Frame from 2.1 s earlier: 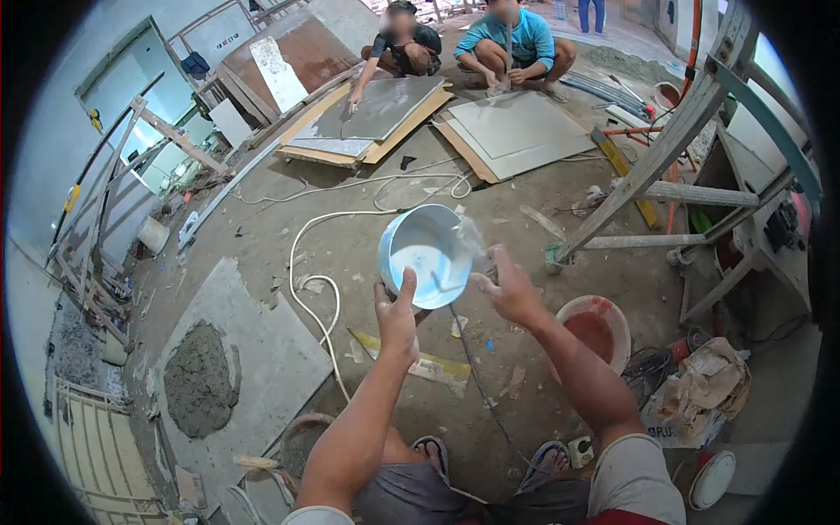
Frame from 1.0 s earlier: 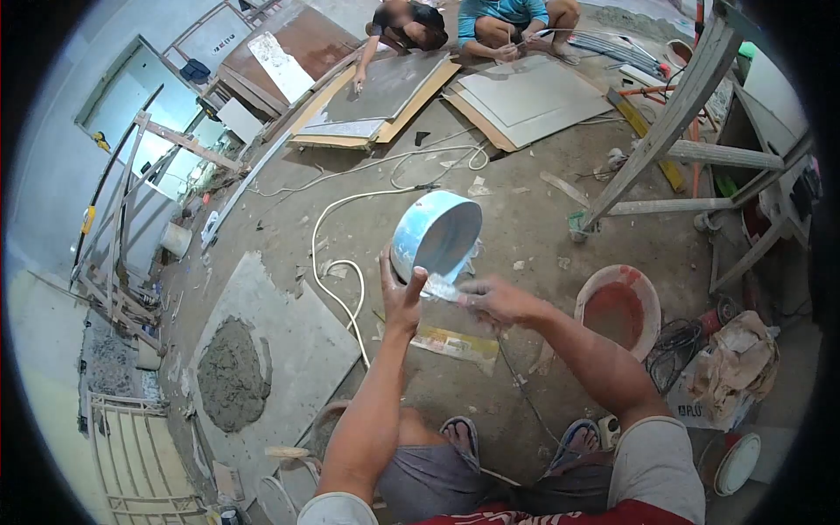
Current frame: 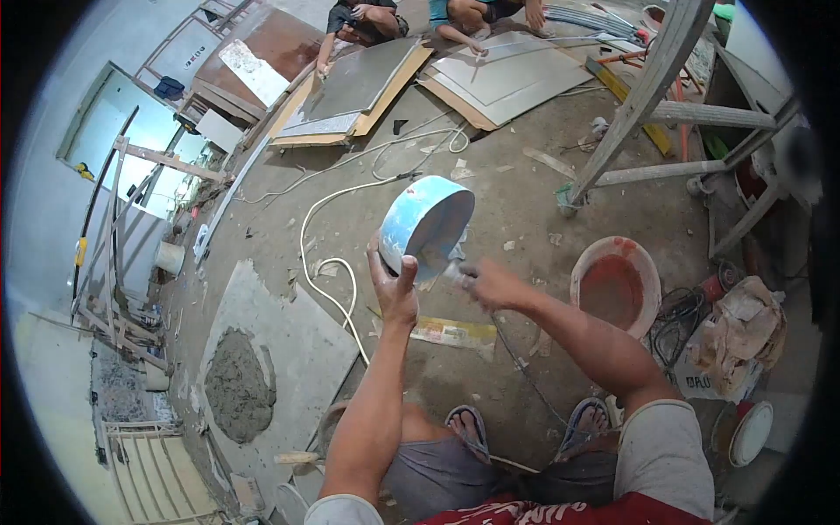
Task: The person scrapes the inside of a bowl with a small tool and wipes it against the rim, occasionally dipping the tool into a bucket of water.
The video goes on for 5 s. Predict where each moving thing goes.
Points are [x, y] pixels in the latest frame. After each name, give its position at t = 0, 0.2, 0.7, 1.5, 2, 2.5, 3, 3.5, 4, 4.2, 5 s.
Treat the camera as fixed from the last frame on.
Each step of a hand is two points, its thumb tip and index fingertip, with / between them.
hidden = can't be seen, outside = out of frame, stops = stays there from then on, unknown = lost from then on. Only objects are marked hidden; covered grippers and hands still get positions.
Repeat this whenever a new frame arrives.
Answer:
light blue plastic bowl: [427, 227] [419, 221] [413, 229] [412, 222] [412, 217] [411, 214] [409, 216] [409, 214] [424, 200] [442, 196] [506, 215]
small paint brush: [453, 272] [446, 282] [466, 218] [459, 225] [454, 223] [451, 235] [441, 258] [455, 232] [480, 208] [495, 195] [550, 214]
left hand: [405, 259]/[383, 230] [398, 258]/[377, 223] [388, 250]/[378, 230] [392, 252]/[372, 231] [395, 254]/[374, 230] [394, 253]/[372, 229] [383, 255]/[367, 232] [384, 251]/[374, 231] [391, 231]/[406, 217] [417, 225]/[418, 213] [462, 234]/[465, 217]
right hand: [460, 269]/[459, 265] [449, 283]/[443, 294] [480, 232]/[471, 197] [473, 239]/[478, 227] [470, 246]/[476, 231] [456, 250]/[463, 239] [445, 271]/[453, 273] [462, 250]/[463, 234] [487, 225]/[489, 207] [501, 218]/[505, 202] [542, 236]/[559, 236]

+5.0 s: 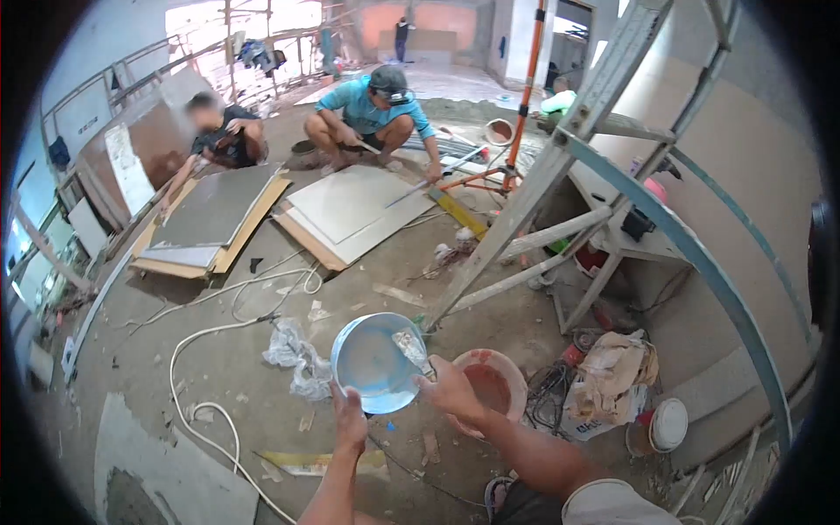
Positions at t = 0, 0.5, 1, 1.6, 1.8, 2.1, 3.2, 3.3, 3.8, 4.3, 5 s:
light blue plastic bowl: [379, 362] [384, 367] [362, 354] [350, 349] [344, 346] [350, 348] stops
small paint brush: [416, 354] [418, 352] [401, 355] [381, 381] [362, 391] [358, 394] [374, 406] [384, 370] [387, 369] [385, 359] [366, 391]
left hand: [347, 385]/[342, 367] [350, 365]/[342, 366] [343, 381]/[323, 355] [331, 389]/[314, 354] [319, 386]/[310, 356] [328, 386]/[311, 358] [330, 388]/[318, 357] [324, 387]/[309, 354] [321, 390]/[309, 354] [323, 396]/[307, 358] [326, 396]/[307, 357]
right hand: [413, 374]/[426, 369] [423, 373]/[432, 365] [418, 369]/[416, 354] [391, 384]/[397, 376] [379, 401]/[380, 406] [377, 400]/[374, 409] [378, 408]/[378, 417] [386, 388]/[387, 381] [384, 386]/[390, 382] [388, 377]/[396, 373] [381, 407]/[384, 416]

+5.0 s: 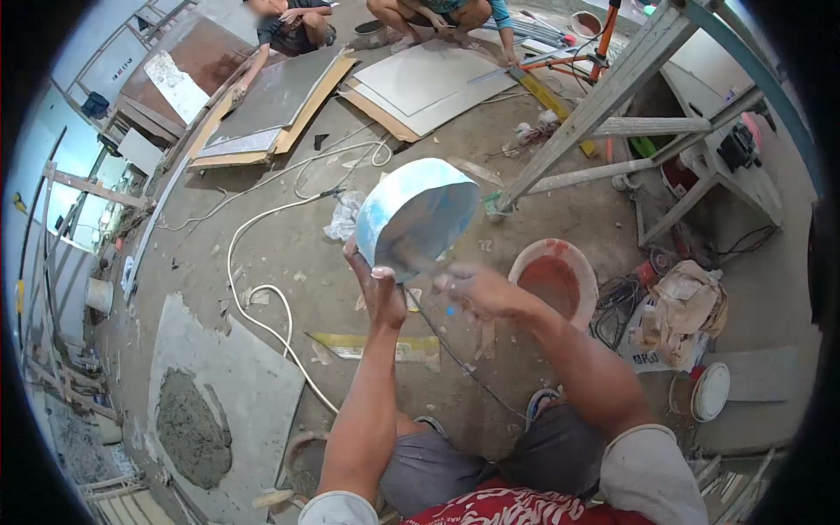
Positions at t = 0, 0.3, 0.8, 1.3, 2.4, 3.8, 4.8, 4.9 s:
light blue plastic bowl: [416, 218] [418, 220] [411, 216] [419, 222] [333, 214] [379, 224] stops
small paint brush: [428, 268] [422, 280] [437, 253] [435, 277] [368, 272] [437, 205] [413, 238] [401, 262]
left hand: [376, 269]/[362, 224] [389, 263]/[367, 227] [373, 264]/[360, 224] [369, 270]/[362, 226] [331, 264]/[299, 242] [358, 249]/[342, 235] [369, 272]/[330, 234] [368, 270]/[332, 237]
right hand: [442, 289]/[444, 300] [434, 292]/[445, 307] [440, 278]/[441, 294] [443, 266]/[451, 262] [406, 295]/[376, 273] [434, 226]/[445, 200] [431, 250]/[421, 240] [424, 267]/[417, 258]

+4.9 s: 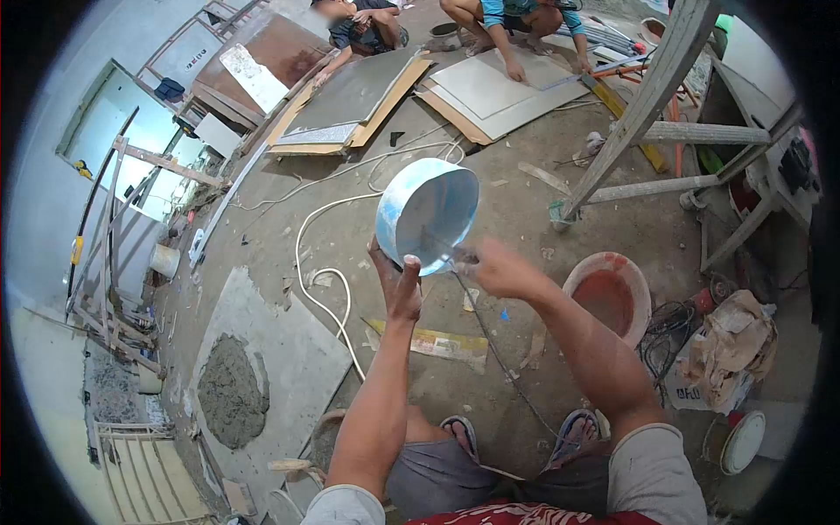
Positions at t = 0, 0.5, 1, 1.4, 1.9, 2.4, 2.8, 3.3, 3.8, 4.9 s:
light blue plastic bowl: [427, 217] [423, 217] [379, 225] [383, 229] [375, 228] [369, 227] [370, 223] [371, 222] [385, 221] [377, 221]
small paint brush: [449, 253] [439, 255] [422, 261] [423, 258] [418, 260] [411, 261] [414, 257] [422, 248] stops
left hand: [411, 254]/[386, 224] [406, 256]/[381, 223] [376, 253]/[345, 239] [381, 258]/[348, 242] [379, 256]/[346, 242] [371, 257]/[335, 246] [373, 258]/[337, 241] [378, 257]/[336, 240] [382, 253]/[345, 235] [373, 256]/[335, 245]
right hand: [470, 260]/[465, 252] [450, 272]/[449, 270] [434, 277]/[434, 267] [426, 266]/[420, 248] [420, 269]/[413, 254] [412, 272]/[404, 260] [412, 271]/[406, 261] [426, 262]/[424, 247] stops

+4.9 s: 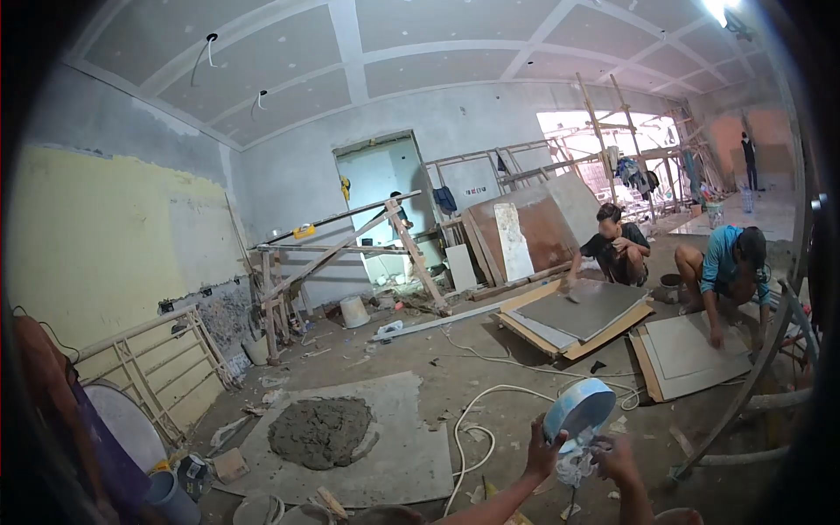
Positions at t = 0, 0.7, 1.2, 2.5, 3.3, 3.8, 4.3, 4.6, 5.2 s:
small paint brush: [591, 444] [595, 444] [607, 435] [588, 442] [586, 447] [596, 439] [603, 434] [609, 432] [599, 437]
right hand: [588, 450]/[590, 442] [595, 450]/[593, 443] [605, 443]/[605, 434] [594, 452]/[599, 444] [588, 451]/[591, 447] [598, 448]/[603, 440] [605, 444]/[610, 439] [612, 442]/[616, 435] [602, 447]/[607, 439]

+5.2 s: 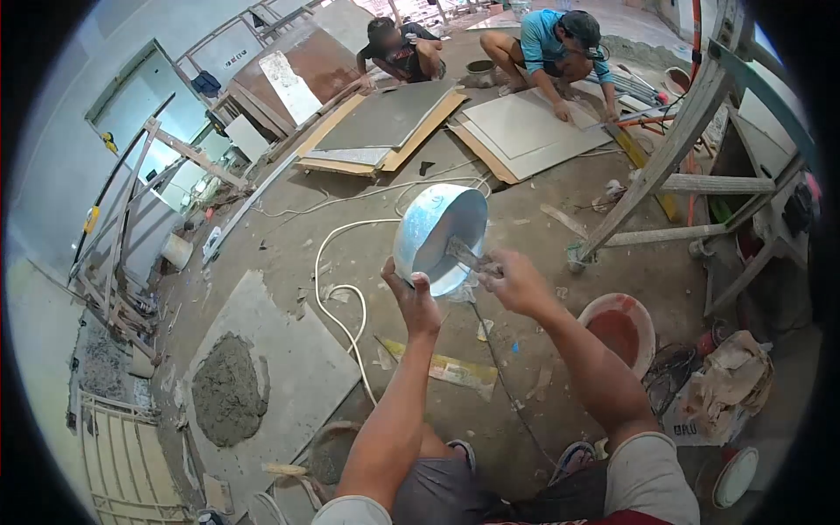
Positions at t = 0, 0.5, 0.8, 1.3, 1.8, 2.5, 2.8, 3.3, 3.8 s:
small paint brush: [471, 260] [476, 255] [457, 277] [476, 248] [462, 276] [462, 278] [475, 244] [466, 269] [475, 260]
left hand: [415, 272]/[398, 250] [422, 272]/[400, 249] [416, 270]/[396, 254] [408, 276]/[385, 253] [402, 279]/[380, 254] [419, 278]/[393, 254] [400, 273]/[379, 251] [412, 273]/[391, 251] [414, 270]/[393, 247]
right hand: [482, 272]/[483, 259] [488, 268]/[491, 254] [471, 288]/[470, 275] [487, 263]/[488, 248] [469, 281]/[467, 275] [462, 293]/[463, 291] [482, 261]/[486, 248] [476, 273]/[476, 265] [492, 266]/[488, 256]

